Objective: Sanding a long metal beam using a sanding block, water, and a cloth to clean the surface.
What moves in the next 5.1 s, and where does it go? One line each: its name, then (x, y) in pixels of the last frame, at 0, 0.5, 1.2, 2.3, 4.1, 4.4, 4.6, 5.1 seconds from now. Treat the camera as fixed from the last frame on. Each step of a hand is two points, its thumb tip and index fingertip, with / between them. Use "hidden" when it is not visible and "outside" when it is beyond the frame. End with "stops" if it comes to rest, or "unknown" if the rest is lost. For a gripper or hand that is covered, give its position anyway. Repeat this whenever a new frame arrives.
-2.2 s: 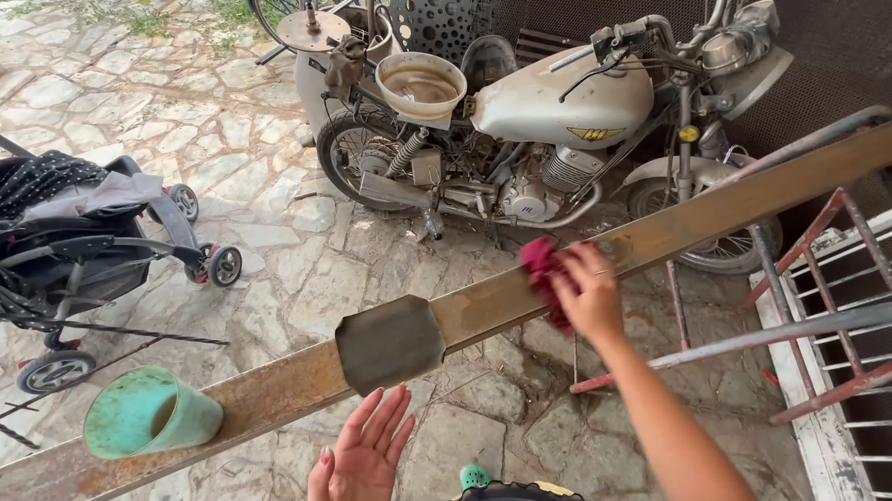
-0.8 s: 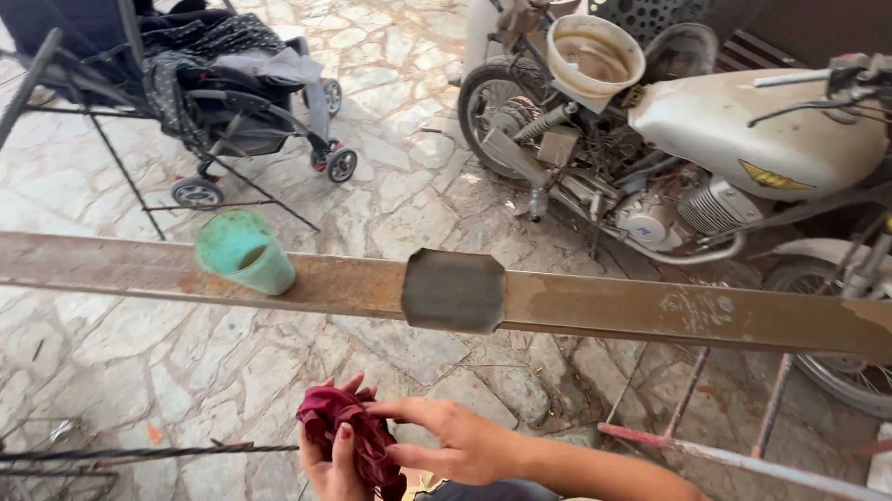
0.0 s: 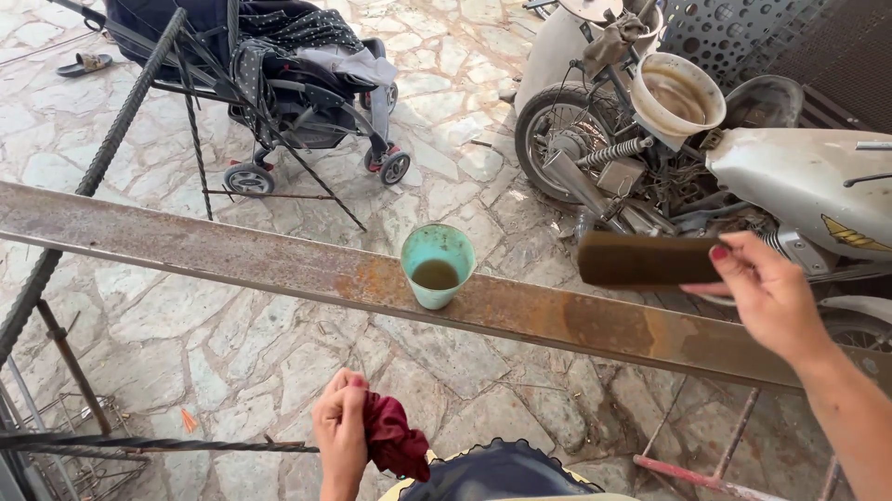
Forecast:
dark red cloth: (394, 437) (405, 370) (454, 358) (548, 369) hidden hidden hidden (664, 472)
dark sandpaper sheet: (649, 260) (465, 237) (458, 296) (863, 381) (818, 373) outside (829, 395) outside
green plastic cup: (438, 266) (436, 276) (467, 279) (523, 296) hidden hidden (549, 296) (549, 296)
left hand: (357, 379)/(353, 423) (446, 321)/(372, 240) (489, 319)/(452, 254) (545, 311)/(504, 278) unknown
right hand: (716, 262)/(701, 263) (505, 217)/(496, 217) (490, 297)/(496, 310) outside/(883, 409) (791, 363)/(827, 333) (832, 343)/(879, 325) (795, 386)/(837, 355) outside

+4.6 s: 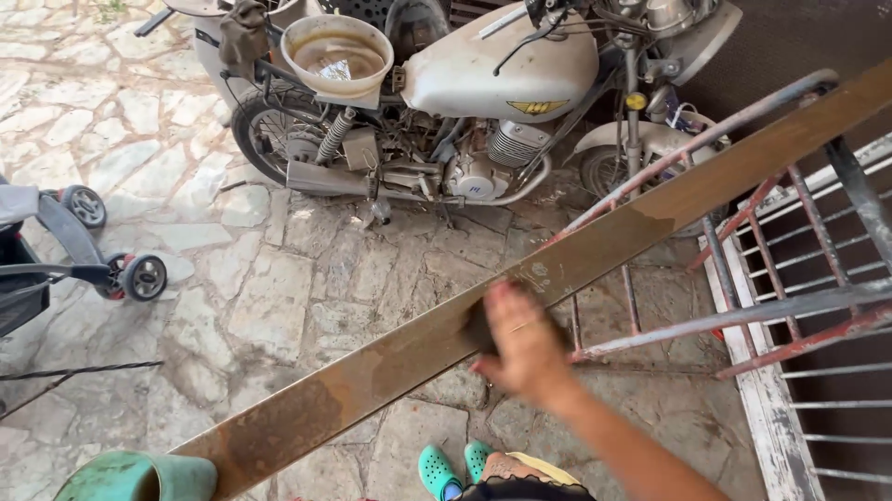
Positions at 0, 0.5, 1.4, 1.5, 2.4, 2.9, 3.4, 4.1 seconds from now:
dark sandpaper sheet: (510, 324) (598, 259) (473, 296) (402, 359) (372, 414) (372, 371) (299, 422) (369, 365)
green plastic cup: (137, 480) (137, 480) (137, 480) (137, 480) (137, 480) (137, 480) (137, 480) outside
right hand: (479, 340)/(501, 280) (541, 277)/(572, 226) (428, 366)/(430, 279) (393, 443)/(376, 341) (356, 494)/(336, 387) (327, 441)/(326, 345) (297, 494)/(260, 405) (336, 415)/(332, 325)

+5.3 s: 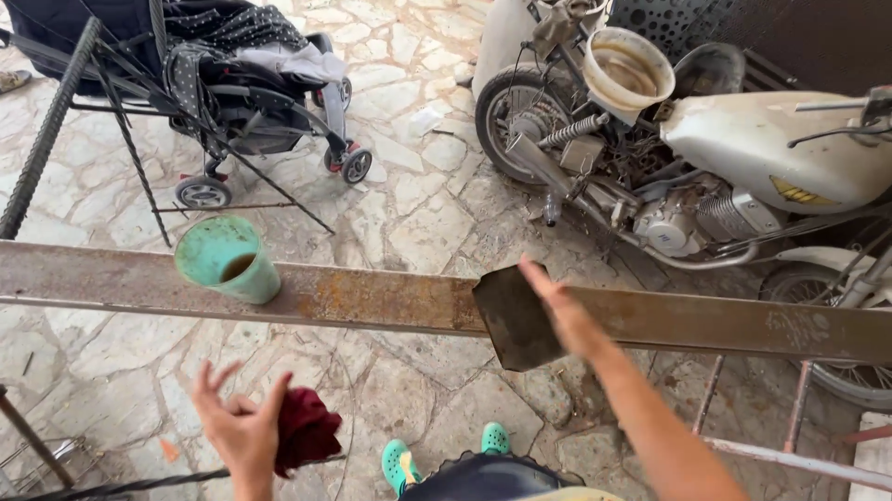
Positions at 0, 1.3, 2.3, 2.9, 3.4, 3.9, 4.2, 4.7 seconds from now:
dark red cloth: (302, 429) (371, 262) stops
dark sandpaper sheet: (520, 316) (576, 304) (590, 344) (730, 320) (625, 302) (496, 323) (502, 300) (480, 336)
left hand: (284, 376)/(210, 359) (362, 232)/(342, 240) (353, 230)/(339, 237) stops
right hand: (554, 285)/(527, 249) (509, 311)/(563, 264) (532, 353)/(590, 296) (646, 290)/(708, 270) (556, 306)/(617, 265) (452, 365)/(479, 286) (449, 329)/(485, 261) (433, 363)/(462, 290)

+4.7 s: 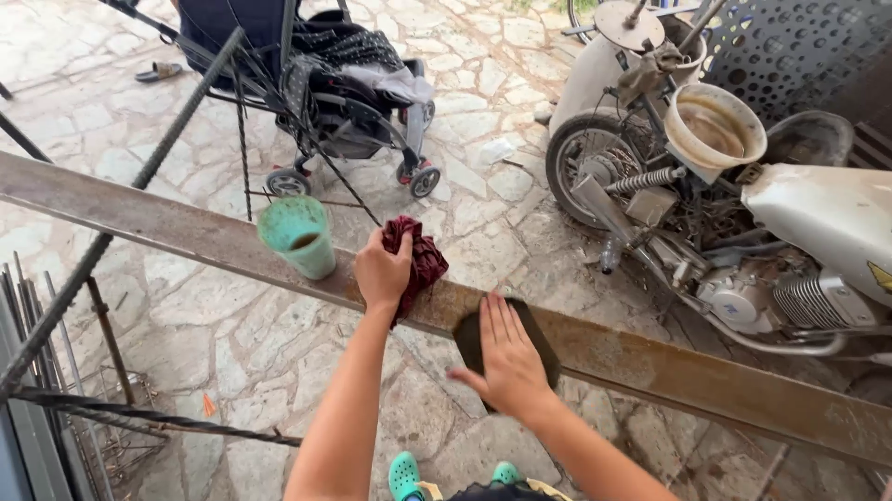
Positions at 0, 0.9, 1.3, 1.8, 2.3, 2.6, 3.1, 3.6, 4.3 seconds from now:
dark sandpaper sheet: (505, 348) (595, 351) (631, 356) (613, 349) (524, 320) (559, 330) (538, 332) (522, 361) (600, 339)
right hand: (455, 364)/(495, 300) (526, 363)/(575, 302) (568, 354)/(619, 305) (551, 352)/(598, 299) (469, 327)/(515, 276) (494, 337)/(542, 288) (478, 343)/(531, 292) (465, 366)/(527, 313) (537, 326)/(604, 303)

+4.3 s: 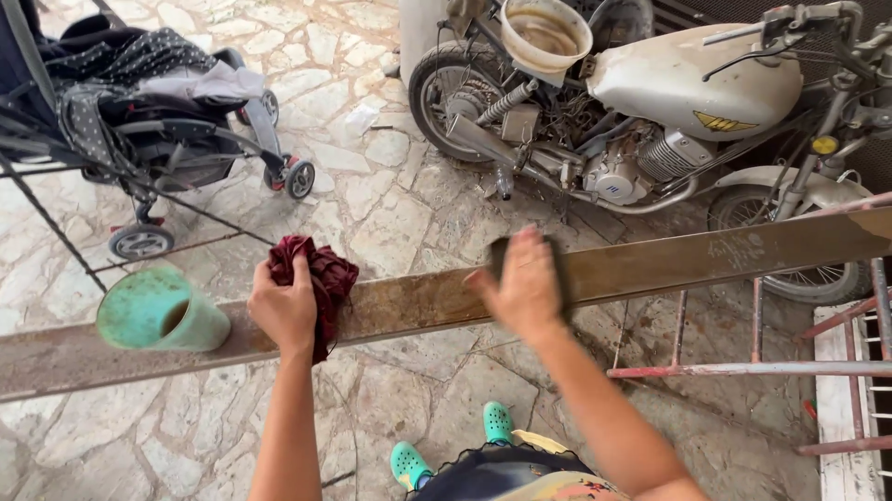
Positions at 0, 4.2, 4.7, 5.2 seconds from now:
dark red cloth: (322, 281) hidden hidden (652, 401)
dark sandpaper sheet: (527, 276) (668, 276) (670, 285) (675, 281)
right hand: (468, 289)/(518, 241) (628, 310)/(650, 242) (644, 335)/(648, 258) (639, 324)/(652, 251)

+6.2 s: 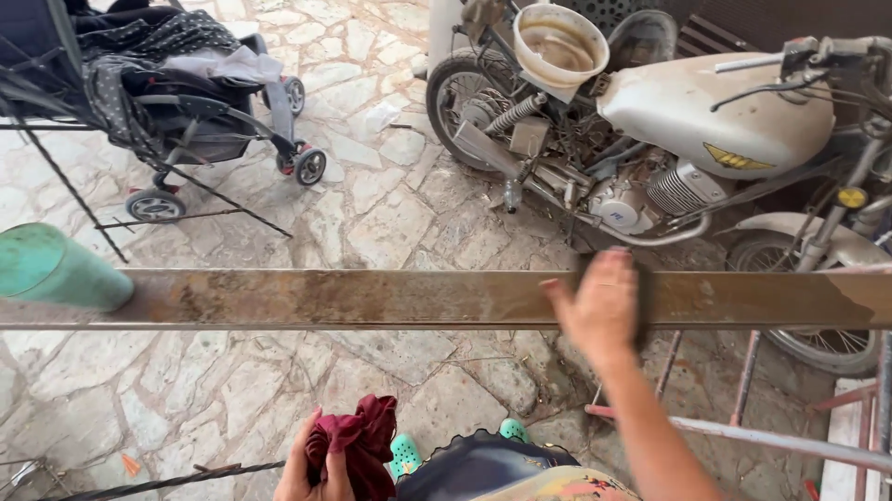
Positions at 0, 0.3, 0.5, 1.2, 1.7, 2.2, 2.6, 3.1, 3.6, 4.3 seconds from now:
dark red cloth: (358, 445) (345, 430) (342, 415) (645, 343) (810, 292) (530, 294) (501, 276) outside (827, 277) (424, 288)
dark sandpaper sheet: (610, 298) (406, 298) (439, 304) (444, 303) (444, 303) (444, 300) (410, 298) (391, 299) (414, 302) (270, 295)
left hand: (334, 427)/(318, 413) (304, 415)/(313, 399) (299, 401)/(322, 408) (488, 384)/(479, 355) (505, 358)/(503, 341) (502, 352)/(472, 302) (448, 359)/(438, 309) (438, 351)/(417, 311) (442, 347)/(438, 308) (295, 338)/(285, 319)
right hand: (545, 281)/(605, 252) (336, 336)/(370, 261) (392, 326)/(430, 261) (692, 328)/(688, 308) (829, 263)/(849, 247) (524, 275)/(548, 243) (461, 316)/(474, 266) outside (811, 281)/(820, 263) (377, 328)/(400, 274)

